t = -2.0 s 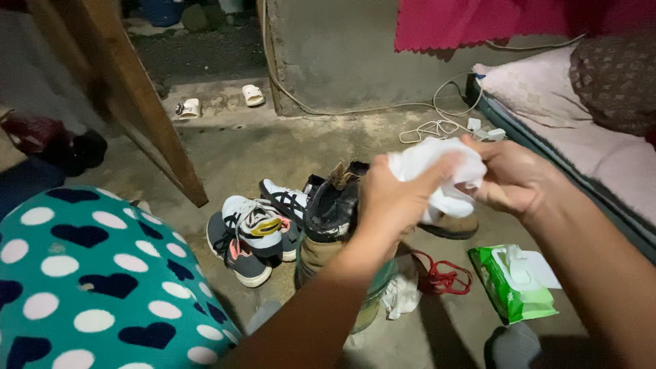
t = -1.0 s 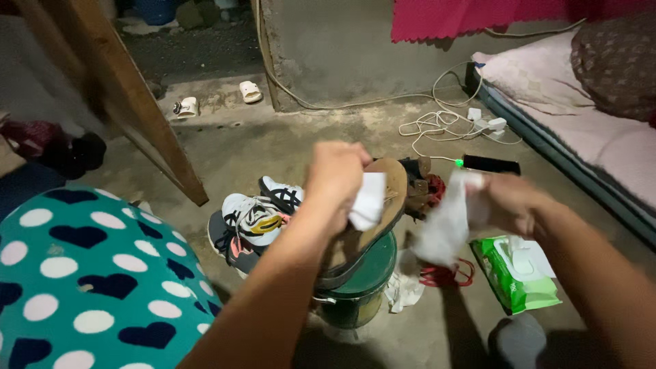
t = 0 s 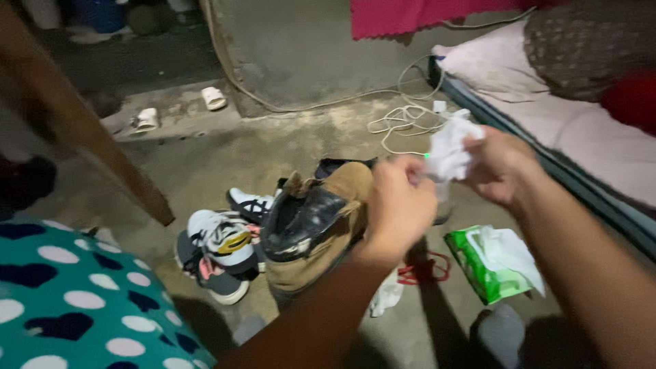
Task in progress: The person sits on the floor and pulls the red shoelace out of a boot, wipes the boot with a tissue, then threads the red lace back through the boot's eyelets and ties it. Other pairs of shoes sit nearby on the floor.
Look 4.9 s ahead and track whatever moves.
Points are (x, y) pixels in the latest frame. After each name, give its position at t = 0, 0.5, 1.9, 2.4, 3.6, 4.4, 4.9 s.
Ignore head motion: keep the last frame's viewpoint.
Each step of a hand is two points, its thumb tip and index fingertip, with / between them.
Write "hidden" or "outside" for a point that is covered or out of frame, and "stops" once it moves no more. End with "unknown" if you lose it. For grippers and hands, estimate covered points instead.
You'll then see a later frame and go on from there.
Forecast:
tan boot with black collar: (316, 228) (313, 216) (310, 212) (306, 216) (314, 214) (313, 213) (325, 214)
white wet wipe: (451, 152) (357, 176) (364, 196) (374, 200) (359, 157) (340, 172) (369, 161)
left hand: (429, 182)/(422, 169) (332, 236)/(317, 222) (330, 244)/(311, 233) (328, 242)/(307, 229) (334, 242)/(312, 233) (333, 238)/(312, 229) (334, 222)/(318, 214)
right hand: (468, 136)/(461, 130) (353, 198)/(340, 178) (385, 204)/(366, 207) (391, 203)/(380, 206) (379, 172)/(358, 152) (352, 176)/(336, 171) (391, 159)/(373, 157)

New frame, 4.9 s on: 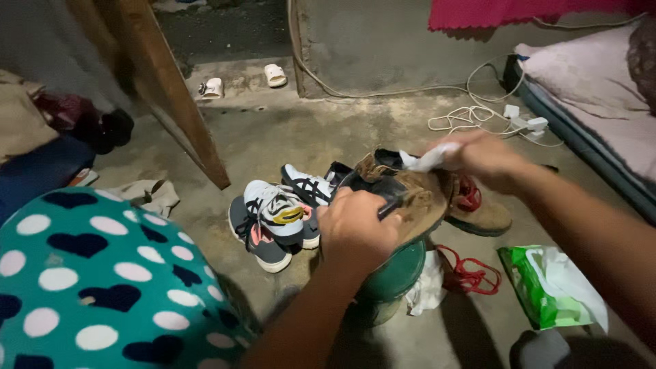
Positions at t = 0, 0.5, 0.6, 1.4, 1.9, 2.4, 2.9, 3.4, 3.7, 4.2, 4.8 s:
tan boot with black collar: (400, 203) (375, 213) (381, 203) (400, 208) (392, 236) stops
red shoelace: (469, 274) (469, 274) (469, 274) (454, 264) (480, 256) (584, 267) (505, 246) (504, 248) (497, 277) (490, 258) (472, 249)
white wet wipe: (428, 158) (412, 188) (415, 204) (511, 303) (506, 243) (549, 193) (553, 182) (526, 200) (515, 146) (519, 154) (531, 200)
left hand: (397, 213)/(380, 203) (388, 198)/(366, 209) (392, 199)/(367, 208) (386, 157)/(378, 170) (408, 142)/(405, 144) (480, 161)/(481, 168) (489, 113)/(499, 111) (473, 113)/(486, 107) (476, 147)/(473, 131) (465, 148)/(462, 116) (435, 109)/(443, 113)
right hand: (454, 158)/(433, 154) (413, 238)/(404, 217) (438, 222)/(426, 214) (457, 275)/(454, 272) (478, 223)/(476, 225) (521, 162)/(502, 156) (548, 131)/(540, 135) (534, 152)/(516, 156) (555, 115)/(522, 107) (519, 134)/(507, 135) (547, 162)/(543, 180)

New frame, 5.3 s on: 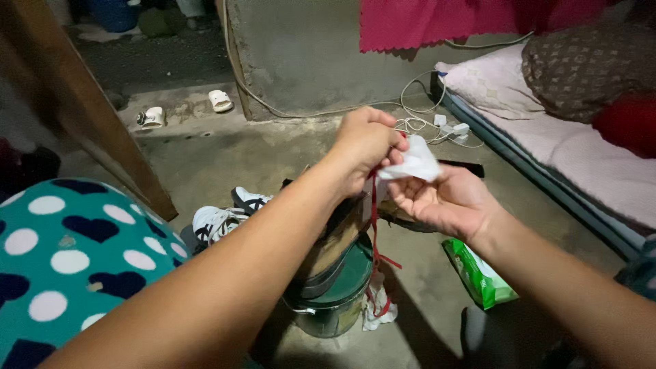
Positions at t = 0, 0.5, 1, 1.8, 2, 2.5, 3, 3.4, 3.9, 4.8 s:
red shoelace: (374, 225) (374, 251) (384, 259) (390, 235) (394, 240) (386, 239) (376, 233) (412, 195) (421, 223) (383, 123)
white wet wipe: (410, 164) (426, 182) (403, 202) (447, 162) (462, 158) (489, 158) (424, 191) (418, 185) (425, 179) (477, 169)
left hand: (398, 140)/(394, 122) (418, 161)/(403, 142) (391, 158)/(386, 142) (419, 179)/(412, 154) (428, 193)/(427, 167) (415, 172)/(418, 171) (400, 168)/(391, 145) (401, 138)/(392, 139) (395, 122)/(396, 133) (255, 97)/(262, 92)
right hand: (420, 159)/(395, 153) (426, 161)/(407, 159) (414, 182)/(395, 179) (447, 143)/(420, 140) (474, 143)/(450, 138) (524, 150)/(501, 139) (420, 167)/(402, 165) (417, 146)/(407, 152) (428, 133)/(410, 149) (483, 145)/(477, 151)

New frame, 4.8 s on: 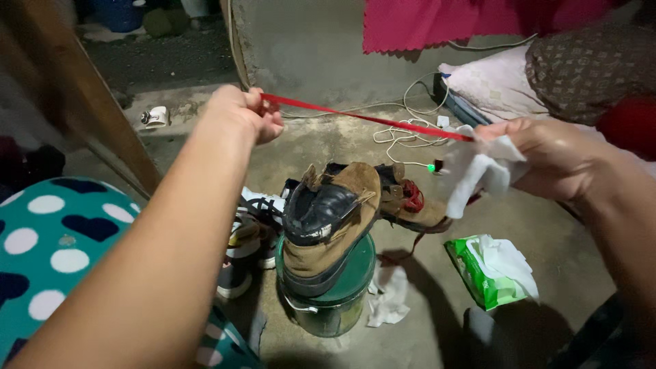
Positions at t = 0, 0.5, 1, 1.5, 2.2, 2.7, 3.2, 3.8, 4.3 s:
red shoelace: (384, 122) (416, 198) (402, 112) (382, 109) (368, 93) (404, 149) (363, 155) (330, 181) (360, 127)
white wet wipe: (480, 169) (439, 128) (423, 151) (455, 161) (459, 116) (440, 126) (494, 118) (391, 192) (431, 170)
left hand: (257, 96)/(264, 91) (412, 98)/(406, 116) (393, 102)/(388, 126) (325, 81)/(317, 109) (301, 65)/(302, 89) (404, 141)/(402, 148) (357, 120)/(356, 135) (374, 152)/(374, 160) (305, 107)/(308, 116)
right hand: (485, 145)/(479, 150) (448, 94)/(429, 104) (424, 108)/(415, 120) (458, 123)/(447, 132) (475, 110)/(447, 105) (447, 114)/(431, 104) (511, 104)/(488, 91) (398, 171)/(382, 169) (445, 157)/(425, 150)

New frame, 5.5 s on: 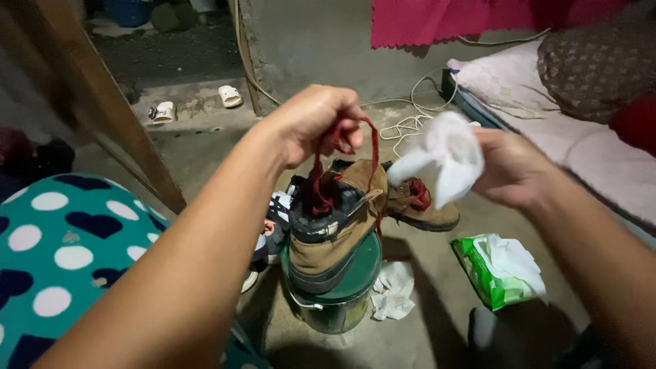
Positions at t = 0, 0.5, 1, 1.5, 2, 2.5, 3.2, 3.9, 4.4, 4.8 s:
red shoelace: (333, 149) (335, 192) (351, 118) (390, 171) (345, 173) (363, 182) (315, 103) (220, 153) (295, 96) (337, 64)
white wet wipe: (446, 159) (403, 177) (440, 166) (452, 151) (463, 160) (397, 178) (465, 167) (491, 222) (426, 263) (426, 263)
left hand: (356, 111)/(357, 123) (382, 130)/(372, 140) (295, 82)/(276, 90) (361, 120)/(363, 106) (362, 134)/(353, 149) (391, 149)/(385, 159) (269, 80)/(256, 90) (162, 69)/(158, 71) (268, 16)/(263, 24) (288, 6)/(289, 3)
right hand: (455, 129)/(439, 130) (391, 154)/(380, 159) (429, 164)/(431, 174) (446, 146)/(433, 153) (495, 118)/(473, 124) (397, 156)/(381, 164) (465, 168)/(460, 165) (494, 214)/(497, 211) (415, 184)/(411, 169) (394, 143)/(383, 152)

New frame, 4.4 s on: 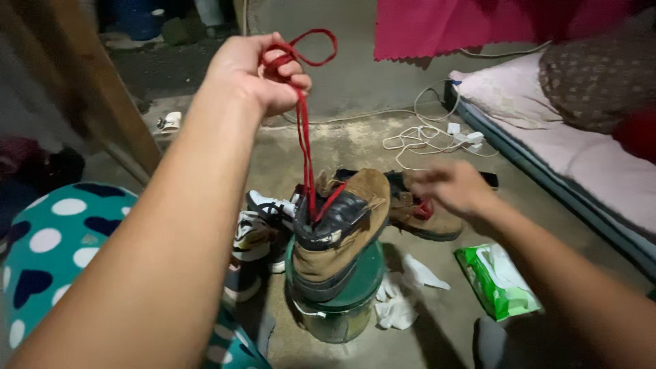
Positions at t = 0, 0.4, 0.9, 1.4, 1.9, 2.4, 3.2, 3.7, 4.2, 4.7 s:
tan boot with black collar: (337, 234) (337, 234) (337, 234) (337, 234) (337, 234) (337, 234) (337, 234) (349, 242) (345, 237) (348, 233)
red shoelace: (301, 113) (341, 83) (350, 136) (353, 208) (485, 242) (393, 326) (405, 288) (424, 295) (398, 282) (397, 281)
left hand: (277, 39)/(271, 47) (295, 30)/(296, 27) (237, 98)/(243, 95) (348, 111)/(365, 114) (511, 348)/(497, 354) (453, 214)/(466, 233) (427, 192)/(437, 204) (386, 187)/(358, 173) (359, 194)/(358, 195) (370, 198)/(363, 198)
right hand: (418, 196)/(414, 182) (397, 157)/(387, 165) (532, 193)/(524, 191) (439, 216)/(439, 234) (464, 175)/(446, 178) (466, 185)/(463, 186) (436, 158)/(421, 164) (420, 190)/(417, 192) (383, 201)/(382, 204) (383, 201)/(382, 202)

